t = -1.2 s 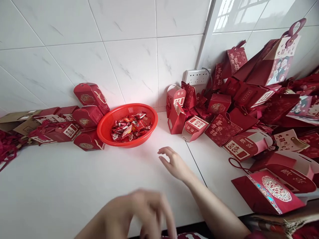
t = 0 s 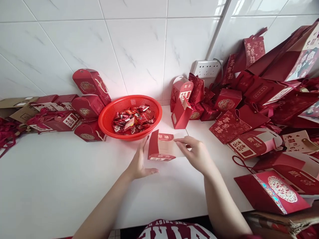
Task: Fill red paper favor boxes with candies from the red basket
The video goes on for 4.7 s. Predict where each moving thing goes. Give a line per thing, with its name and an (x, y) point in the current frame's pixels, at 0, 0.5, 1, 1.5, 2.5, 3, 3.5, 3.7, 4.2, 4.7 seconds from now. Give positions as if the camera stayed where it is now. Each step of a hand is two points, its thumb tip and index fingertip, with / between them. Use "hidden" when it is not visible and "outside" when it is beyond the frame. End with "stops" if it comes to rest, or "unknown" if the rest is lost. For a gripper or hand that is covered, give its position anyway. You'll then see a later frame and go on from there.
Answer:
red double-happiness box with rounded flaps: (162, 147) (157, 149) (159, 152) (162, 154) (151, 149) (152, 155) stops
pink packet with yellow flower clip: (130, 123) (130, 123) (130, 123) (130, 123) (130, 123) (130, 123) (128, 111) (134, 115) (146, 120) (145, 121)
left hand: (159, 173)/(146, 137) (155, 165)/(145, 138) (157, 165)/(149, 142) (155, 160)/(161, 155) (151, 171)/(142, 141) (150, 176)/(146, 144) (150, 176)/(146, 144) (150, 175)/(146, 143) (151, 172)/(148, 141) (151, 172)/(148, 142)
right hand: (178, 142)/(174, 142) (171, 143)/(169, 137) (167, 148)/(167, 149) (171, 144)/(171, 148) (152, 167)/(147, 144) (139, 128)/(137, 129) (132, 114)/(131, 112) (138, 119)/(139, 111) (152, 129)/(159, 103) (151, 129)/(153, 110)

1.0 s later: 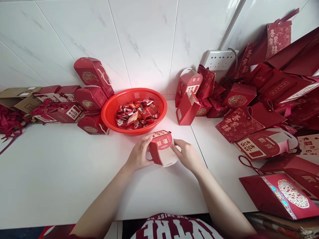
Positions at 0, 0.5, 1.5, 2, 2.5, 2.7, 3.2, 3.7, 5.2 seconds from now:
red double-happiness box with rounded flaps: (162, 149) (165, 151) (155, 145) (156, 151) (155, 150) (156, 151) (156, 152) stops
pink packet with yellow flower clip: (133, 118) (133, 118) (133, 118) (133, 118) (130, 104) (137, 108) (150, 115) stops
left hand: (159, 161)/(152, 137) (158, 156)/(164, 152) (153, 167)/(145, 136) (153, 171)/(149, 140) (152, 171)/(149, 139) (152, 171)/(149, 139) (153, 168)/(151, 136) (154, 168)/(151, 137) (156, 166)/(153, 137)
right hand: (171, 144)/(170, 145) (175, 141)/(175, 145) (156, 164)/(151, 140) (142, 123)/(140, 123) (135, 108)/(134, 106) (142, 114)/(143, 105) (158, 125)/(165, 96) (157, 125)/(159, 104) (158, 125)/(160, 112)

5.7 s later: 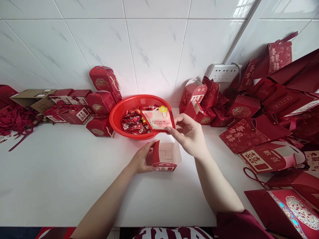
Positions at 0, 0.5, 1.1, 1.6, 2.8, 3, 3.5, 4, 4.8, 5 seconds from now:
red double-happiness box with rounded flaps: (164, 156) (162, 148) (161, 150) (160, 150) (159, 149) (164, 156) (166, 161) stops
pink packet with yellow flower clip: (159, 119) (162, 136) (162, 147) (160, 149) (159, 155) stops
left hand: (160, 171)/(157, 141) (160, 168)/(147, 141) (161, 168)/(150, 140) (160, 167)/(149, 140) (160, 169)/(151, 140) (159, 175)/(153, 143) (161, 179)/(157, 147) stops
right hand: (169, 128)/(171, 127) (175, 129)/(170, 129) (163, 141)/(160, 141) (166, 141)/(165, 145) (168, 153)/(169, 162) (161, 125)/(158, 130) (150, 133)/(147, 135) (141, 129)/(136, 130) (138, 134)/(129, 137) (137, 138)/(128, 136)

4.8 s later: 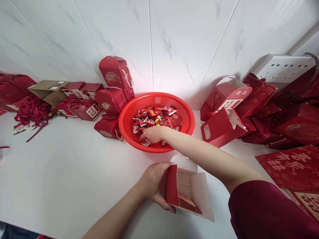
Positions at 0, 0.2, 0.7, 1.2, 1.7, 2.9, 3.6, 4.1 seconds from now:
red double-happiness box with rounded flaps: (186, 188) (186, 187) (177, 178) (175, 172) (179, 171) (180, 180) stops
red and white wrapped candies: (146, 141) (146, 142) (151, 138) (179, 146) (190, 154) (179, 180) stops
red wrapped candies: hidden hidden hidden hidden hidden hidden (164, 117) (155, 125)
left hand: (176, 217)/(175, 166) (176, 215)/(175, 165) (169, 198)/(164, 159) (170, 194)/(164, 154) (172, 195)/(164, 155) (171, 203)/(169, 159) stops
right hand: (150, 141)/(139, 142) (148, 145)/(138, 141) (148, 140)/(138, 135) (181, 155)/(181, 132) (197, 160)/(190, 150) (160, 127)/(158, 126) (164, 117)/(166, 112) (156, 128)/(152, 126)

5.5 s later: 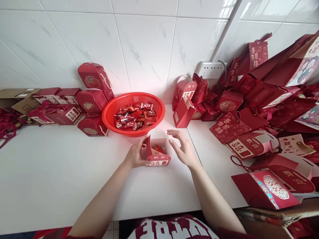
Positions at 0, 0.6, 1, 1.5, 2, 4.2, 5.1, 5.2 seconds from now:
red double-happiness box with rounded flaps: (158, 150) (159, 149) (158, 148) (159, 148) (157, 150) (83, 86) (86, 86) (85, 83)
left hand: (153, 163)/(149, 137) (156, 165)/(155, 139) (155, 164)/(155, 142) (156, 165)/(149, 134) (154, 162)/(157, 141) (87, 84)/(74, 78) (90, 88)/(72, 79) (94, 93)/(62, 78)
right hand: (171, 140)/(167, 135) (165, 159)/(165, 136) (165, 156)/(160, 144) (166, 152)/(168, 132) (166, 152)/(160, 148) (172, 143)/(170, 138) stops

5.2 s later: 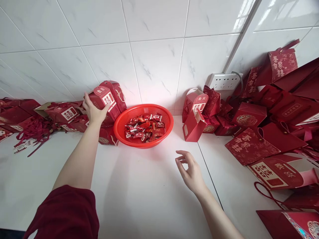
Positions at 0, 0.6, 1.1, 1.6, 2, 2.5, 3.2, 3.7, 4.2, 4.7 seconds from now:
red cord-handled box with holographic stripe: (291, 226) (291, 226) (291, 226) (291, 226) (299, 225) (239, 179) (210, 167) (175, 163) (170, 183) (163, 167)
left hand: (110, 106)/(87, 94) (113, 113)/(95, 110) (111, 113)/(88, 109) (164, 169)/(169, 159) (161, 165)/(165, 154) (161, 166)/(165, 156) (161, 166)/(165, 155) (171, 166)/(166, 144) (168, 192)/(169, 156) (156, 161)/(158, 150)
right hand: (178, 160)/(176, 154) (177, 161)/(175, 155) (176, 160)/(174, 153) (230, 170)/(228, 162) (281, 214)/(290, 204) (230, 193)/(226, 179) (210, 176)/(209, 162) (190, 170)/(185, 163) (178, 156)/(174, 158) (188, 149)/(185, 148)

